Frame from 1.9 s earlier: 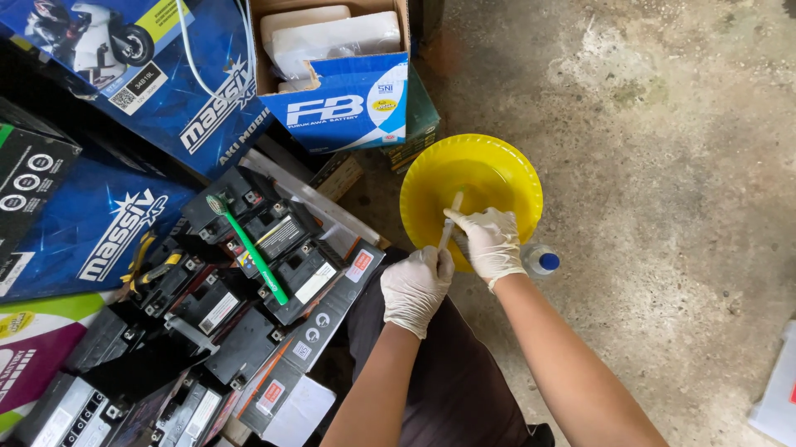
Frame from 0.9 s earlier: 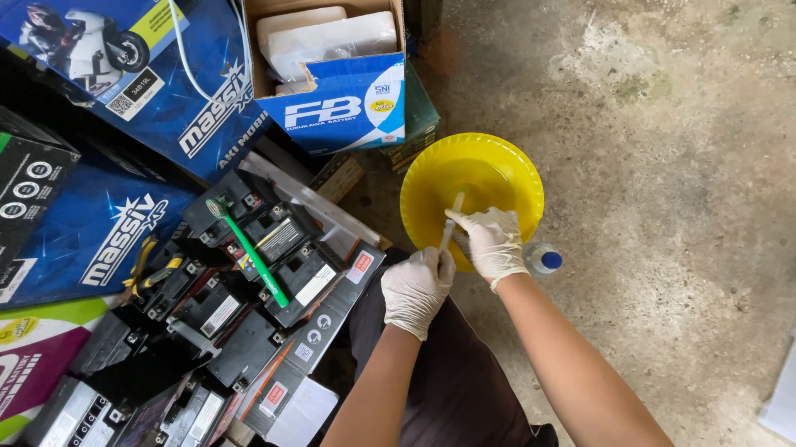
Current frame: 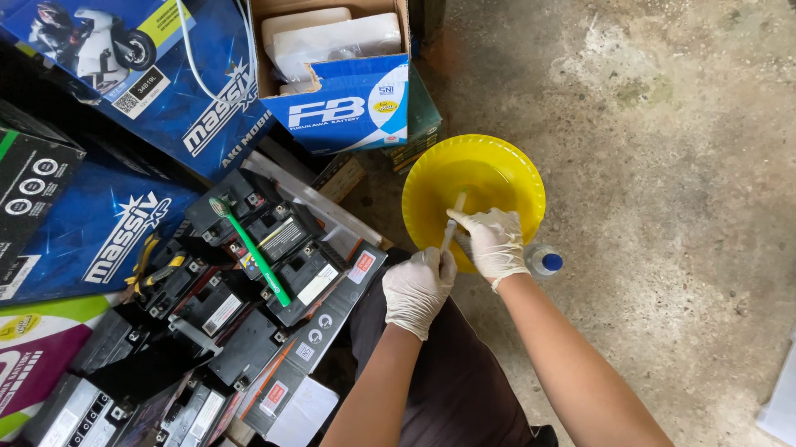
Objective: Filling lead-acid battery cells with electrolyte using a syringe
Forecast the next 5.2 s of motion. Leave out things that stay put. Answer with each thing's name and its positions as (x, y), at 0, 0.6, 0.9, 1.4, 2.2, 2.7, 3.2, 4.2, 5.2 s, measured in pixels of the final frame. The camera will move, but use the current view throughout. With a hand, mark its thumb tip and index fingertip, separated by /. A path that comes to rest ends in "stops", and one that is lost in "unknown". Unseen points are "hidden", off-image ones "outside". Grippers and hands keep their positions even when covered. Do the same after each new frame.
clear plastic syringe with green needle hub: (450, 228) (454, 230) (461, 242) (359, 356) outside outside outside outside outside
left hand: (444, 253)/(432, 273) (448, 255)/(435, 272) (460, 272)/(442, 277) (301, 365)/(305, 327) outside outside outside outside outside/(42, 422)
right hand: (458, 232)/(456, 218) (459, 229)/(455, 217) (465, 242)/(458, 224) (356, 356)/(336, 351) outside outside outside outside outside

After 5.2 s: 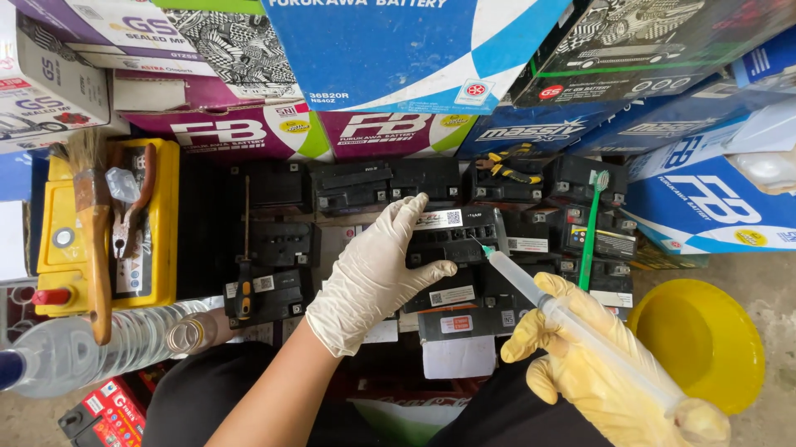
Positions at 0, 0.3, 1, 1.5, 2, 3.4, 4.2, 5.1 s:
clear plastic syringe with green needle hub: (576, 327) (576, 326) (568, 334) (581, 315) (574, 316) (560, 269) stops
right hand: (687, 418)/(536, 282) (689, 408)/(534, 283) (655, 423)/(525, 297) (687, 374)/(546, 282) (673, 386)/(541, 288) (654, 275)/(530, 250) stops

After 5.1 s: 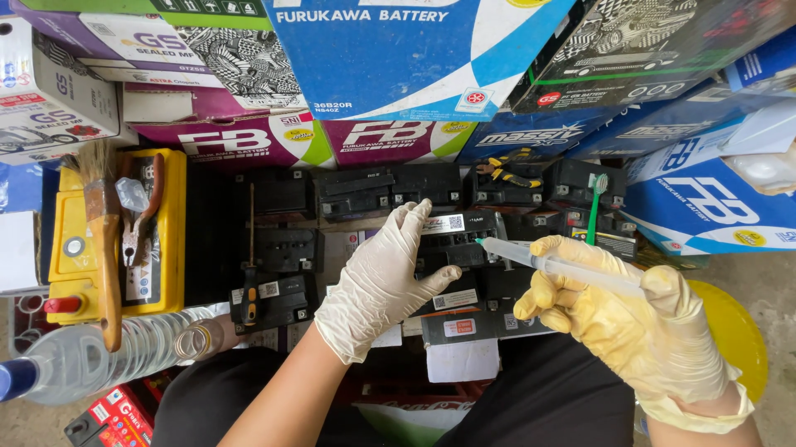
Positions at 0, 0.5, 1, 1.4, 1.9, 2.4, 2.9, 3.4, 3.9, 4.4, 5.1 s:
clear plastic syringe with green needle hub: (561, 267) (558, 268) (555, 268) (552, 268) (550, 268) (546, 267) (543, 266) stops
right hand: (652, 273)/(533, 252) (645, 272)/(534, 253) (641, 274)/(533, 258) (632, 273)/(532, 259) (625, 266)/(531, 257) (618, 264)/(531, 255) (603, 270)/(533, 252) (606, 268)/(531, 251) (605, 261)/(530, 251) stops

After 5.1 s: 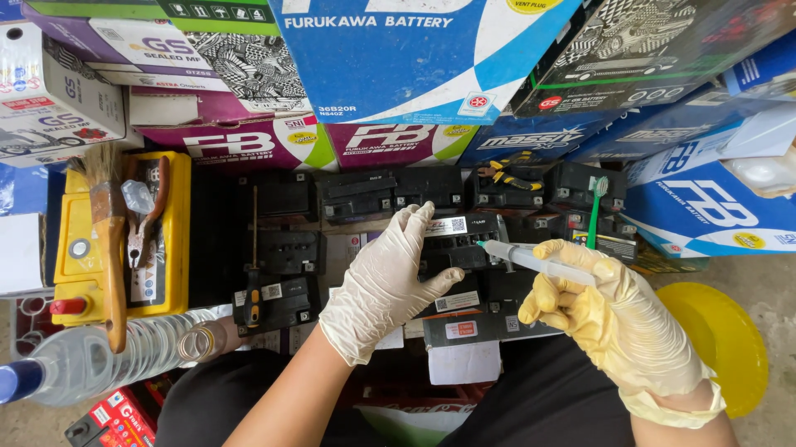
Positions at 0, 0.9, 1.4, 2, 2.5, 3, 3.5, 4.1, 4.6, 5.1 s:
clear plastic syringe with green needle hub: (541, 263) (549, 256) (530, 234) (520, 203) (522, 213) (536, 199) (533, 181) (519, 175) (514, 172) (513, 167)
right hand: (605, 262)/(535, 252) (576, 271)/(530, 239) (532, 230)/(523, 191) (525, 184)/(510, 160) (526, 190)/(494, 192) (587, 154)/(530, 201) (563, 146)/(519, 160) (553, 120)/(525, 103) (549, 122)/(507, 120) (541, 111)/(505, 107)

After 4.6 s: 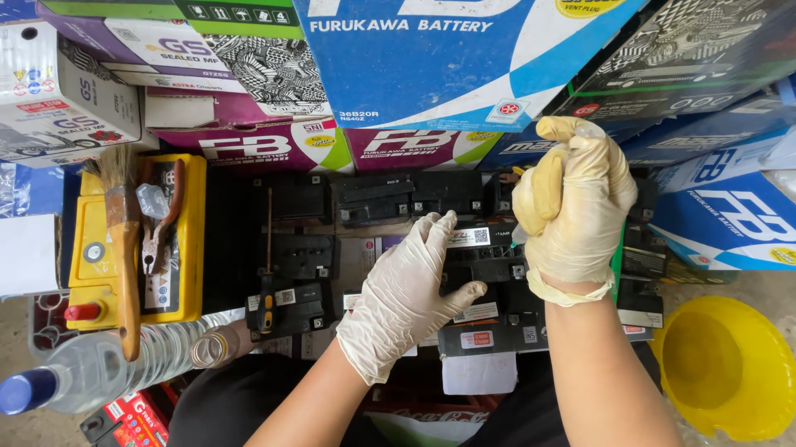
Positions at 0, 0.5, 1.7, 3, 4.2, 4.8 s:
clear plastic syringe with green needle hub: (549, 189) (548, 184) (547, 179) (552, 171) (555, 172) (562, 171)
right hand: (592, 137)/(543, 132) (584, 125)/(541, 118) (580, 122)/(530, 127) (588, 133)/(541, 144) (583, 138)/(541, 146) (596, 137)/(548, 144)

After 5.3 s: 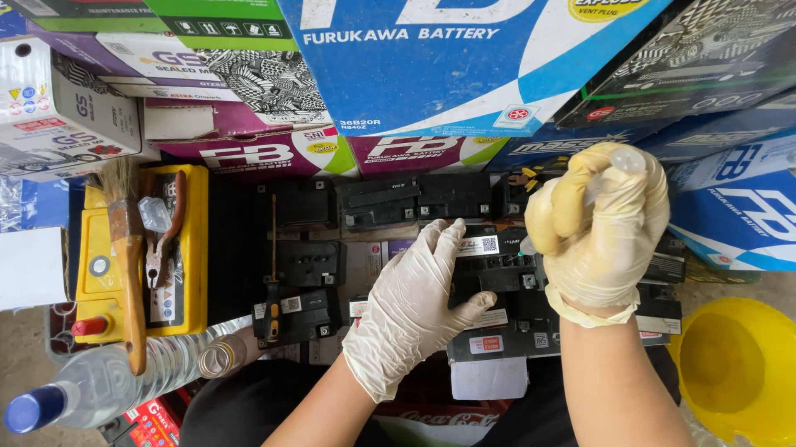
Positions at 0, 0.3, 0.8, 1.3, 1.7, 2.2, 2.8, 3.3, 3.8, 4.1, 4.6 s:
clear plastic syringe with green needle hub: (585, 196) (568, 213) (564, 205) (611, 226) (697, 343) (580, 351) (588, 379) (594, 400) (592, 396) (604, 400) (605, 387)
left hand: (492, 297)/(459, 221) (492, 297)/(459, 221) (492, 297)/(462, 221) (492, 298)/(459, 216) (541, 327)/(522, 278) (575, 332)/(595, 331) (572, 319)/(583, 322) (582, 333)/(580, 366) (575, 332)/(582, 345) (579, 326)/(578, 354) (559, 320)/(586, 340)
right hand: (629, 163)/(588, 201) (610, 171)/(560, 206) (600, 174)/(551, 178) (649, 226)/(632, 196) (754, 337)/outside (577, 405)/(587, 320) outside/(596, 351) outside/(591, 384) outside/(592, 376) outside/(601, 371) outside/(599, 368)

